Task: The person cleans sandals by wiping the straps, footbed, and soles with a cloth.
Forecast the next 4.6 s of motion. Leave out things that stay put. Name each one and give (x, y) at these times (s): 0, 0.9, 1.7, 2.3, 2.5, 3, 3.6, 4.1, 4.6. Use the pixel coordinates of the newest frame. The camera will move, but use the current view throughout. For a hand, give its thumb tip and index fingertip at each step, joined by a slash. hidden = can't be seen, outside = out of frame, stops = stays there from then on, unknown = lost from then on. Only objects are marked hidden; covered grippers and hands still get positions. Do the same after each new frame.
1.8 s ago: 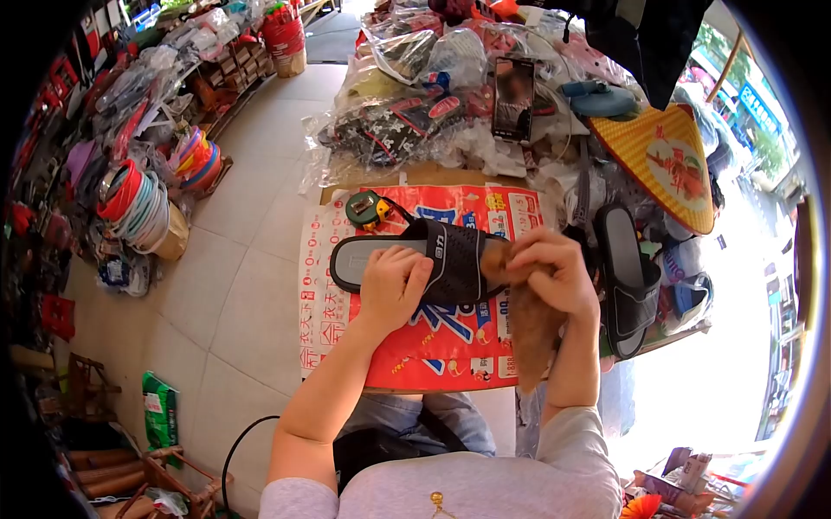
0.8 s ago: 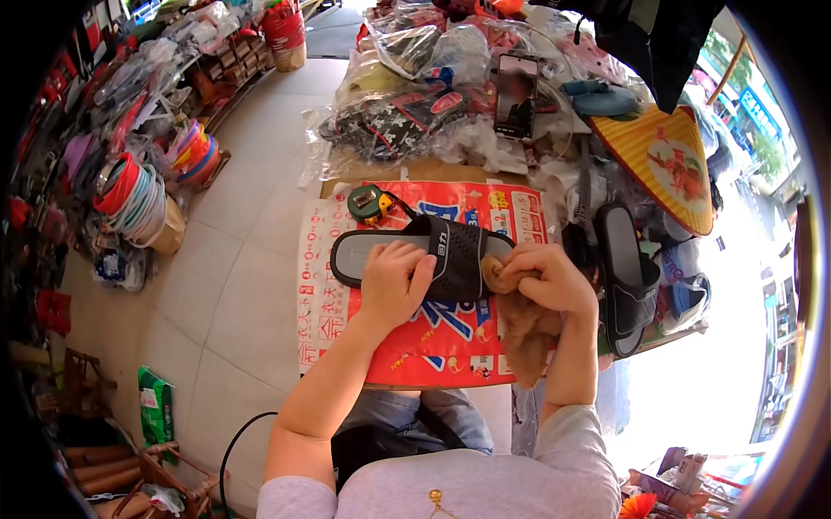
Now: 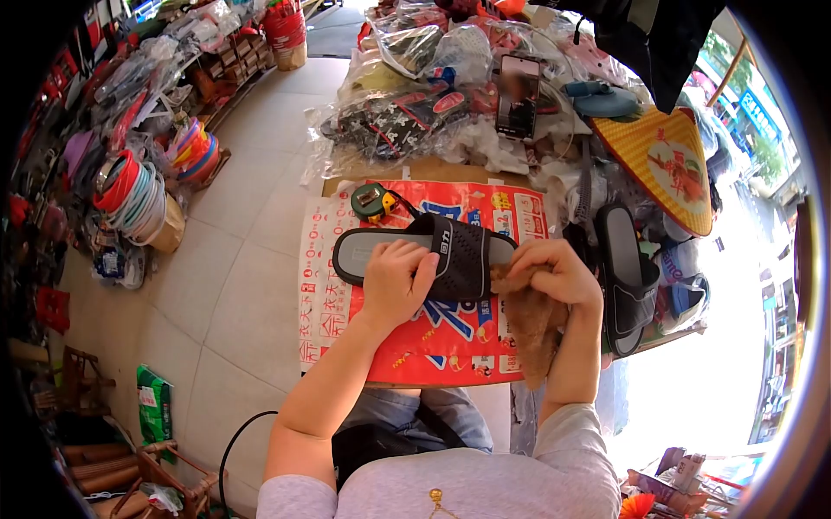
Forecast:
black slide sandal with gray footbed: (426, 253) (427, 253) (426, 253) (428, 228) (452, 237) (431, 230) (428, 238) (437, 236) (442, 228)
brown cleaning cloth: (530, 317) (523, 301) (513, 301) (537, 256) (509, 255) (507, 257) (507, 262) (510, 258) (513, 248)
left hand: (432, 255)/(424, 268) (432, 255)/(421, 268) (432, 258)/(423, 269) (438, 282)/(433, 246) (481, 291)/(487, 268) (424, 274)/(415, 274) outside (501, 343)/(503, 321) (442, 243)/(462, 228)
right hand: (531, 284)/(510, 282) (529, 260)/(512, 251) (521, 262)/(502, 247) (573, 232)/(577, 213) (521, 272)/(517, 257) (530, 247)/(522, 228) (533, 252)/(524, 234) (529, 251)/(522, 235) (532, 239)/(529, 213)

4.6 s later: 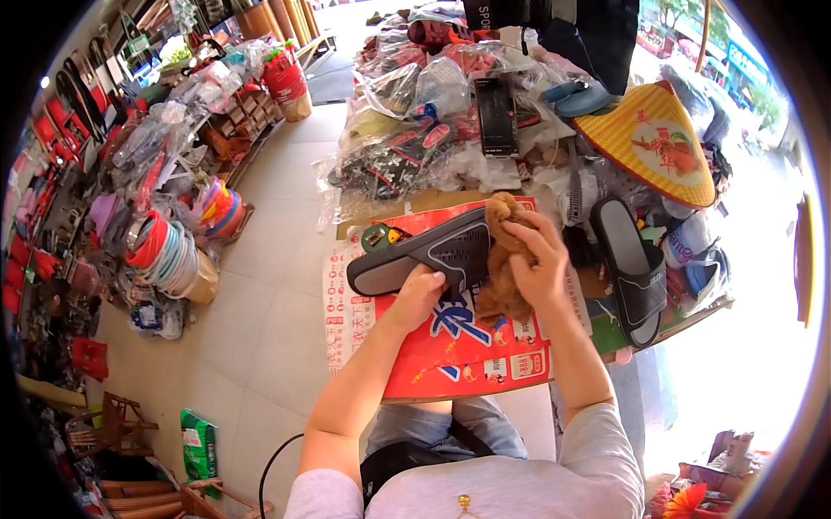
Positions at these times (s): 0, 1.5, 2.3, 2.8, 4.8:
brown cleaning cloth: (501, 259) (436, 283) (445, 262) (438, 278) (440, 277)
left hand: (436, 266)/(458, 250) (477, 301)/(480, 281) (478, 307)/(484, 285) (476, 313)/(484, 294) (477, 313)/(486, 296)
right hand: (519, 248)/(509, 226) (461, 321)/(438, 316) (462, 308)/(442, 297) (462, 316)/(445, 308) (462, 319)/(445, 311)

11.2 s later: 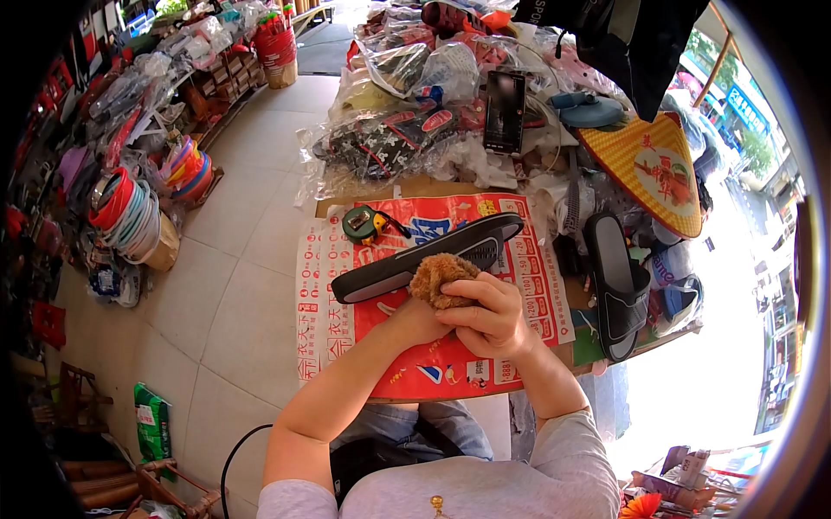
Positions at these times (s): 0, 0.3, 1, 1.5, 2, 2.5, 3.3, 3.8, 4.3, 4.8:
black slide sandal with gray footbed: (423, 252) (423, 252) (423, 252) (415, 240) (393, 225) (420, 264) (417, 265) (417, 261) (417, 250) (466, 279)
brown cleaning cloth: (439, 275) (443, 274) (452, 270) (435, 289) (449, 303) (453, 307) (473, 311) (525, 299) (473, 290) (507, 277)
left hand: (466, 316)/(478, 295) (466, 316)/(478, 295) (462, 303)/(472, 284) (403, 255)/(446, 248) (338, 233)/(405, 199) (403, 235)/(453, 238) (440, 268)/(448, 254) (447, 299)/(451, 256) (403, 236)/(424, 236) (478, 280)/(479, 251)

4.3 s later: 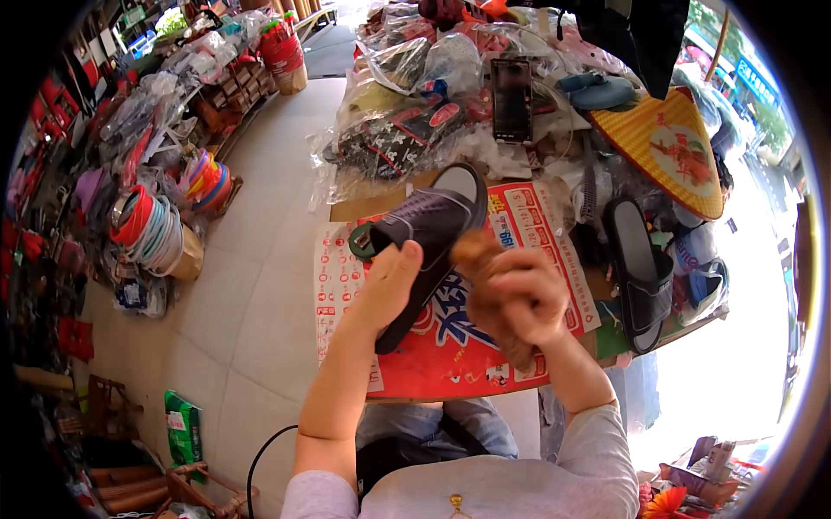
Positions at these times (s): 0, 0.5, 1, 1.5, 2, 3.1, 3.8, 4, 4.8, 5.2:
black slide sandal with gray footbed: (426, 249) (480, 276) (491, 282) (489, 289) (493, 282) (477, 278) (473, 277) (475, 277) (460, 291) (448, 279)
brown cleaning cloth: (484, 288) (520, 272) (526, 304) (524, 315) (538, 316) (519, 302) (512, 284) (519, 281) (485, 320) (478, 333)
left hand: (409, 237)/(434, 234) (491, 277)/(492, 246) (516, 318)/(508, 262) (517, 322)/(512, 269) (521, 320)/(511, 279) (490, 296)/(485, 245) (486, 294)/(484, 250) (486, 293)/(485, 252) (448, 264)/(475, 261) (396, 253)/(469, 250)
right hand: (507, 296)/(495, 283) (534, 262)/(520, 243) (532, 279)/(510, 271) (535, 294)/(515, 289) (535, 266)/(520, 251) (540, 269)/(521, 246) (533, 257)/(508, 221) (532, 238)/(516, 196) (511, 298)/(479, 278) (505, 300)/(474, 277)

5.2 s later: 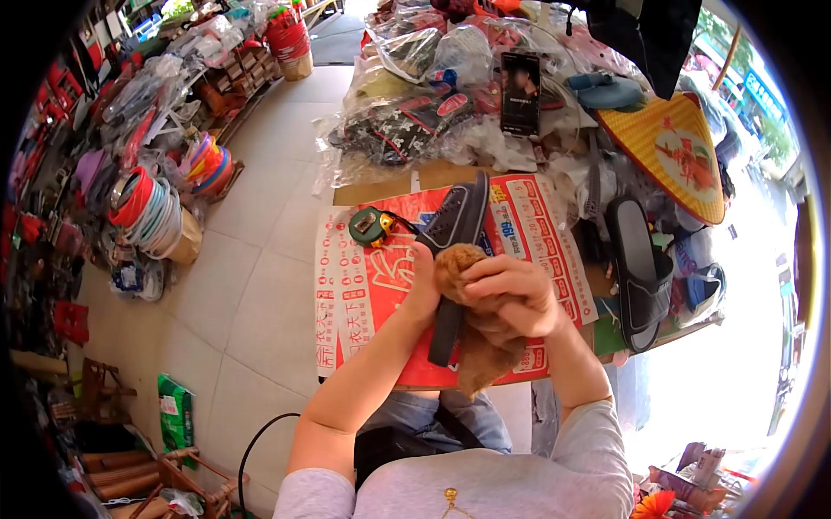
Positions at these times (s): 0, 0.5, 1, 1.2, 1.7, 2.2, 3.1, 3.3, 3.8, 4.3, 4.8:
black slide sandal with gray footbed: (452, 266) (447, 264) (442, 264) (445, 260) (446, 268) (446, 269) (429, 245) (427, 244) (424, 243) (421, 247) (447, 264)
brown cleaning cloth: (480, 322) (477, 323) (484, 320) (505, 273) (509, 269) (504, 286) (468, 351) (469, 362) (480, 358) (493, 342) (505, 296)
left hand: (401, 238)/(473, 239) (416, 230)/(462, 230) (414, 229)/(460, 225) (409, 230)/(455, 225) (417, 237)/(461, 233) (424, 237)/(464, 229) (392, 218)/(441, 211) (390, 217)/(439, 209) (386, 215)/(434, 205) (382, 218)/(425, 196) (409, 230)/(439, 223)
right hand: (508, 290)/(479, 265) (494, 301)/(456, 278) (502, 281)/(472, 251) (523, 237)/(510, 198) (529, 238)/(518, 198) (522, 245)/(506, 206) (471, 326)/(437, 319) (478, 344)/(448, 354) (492, 337)/(473, 350) (496, 306)/(479, 315) (526, 247)/(520, 241)

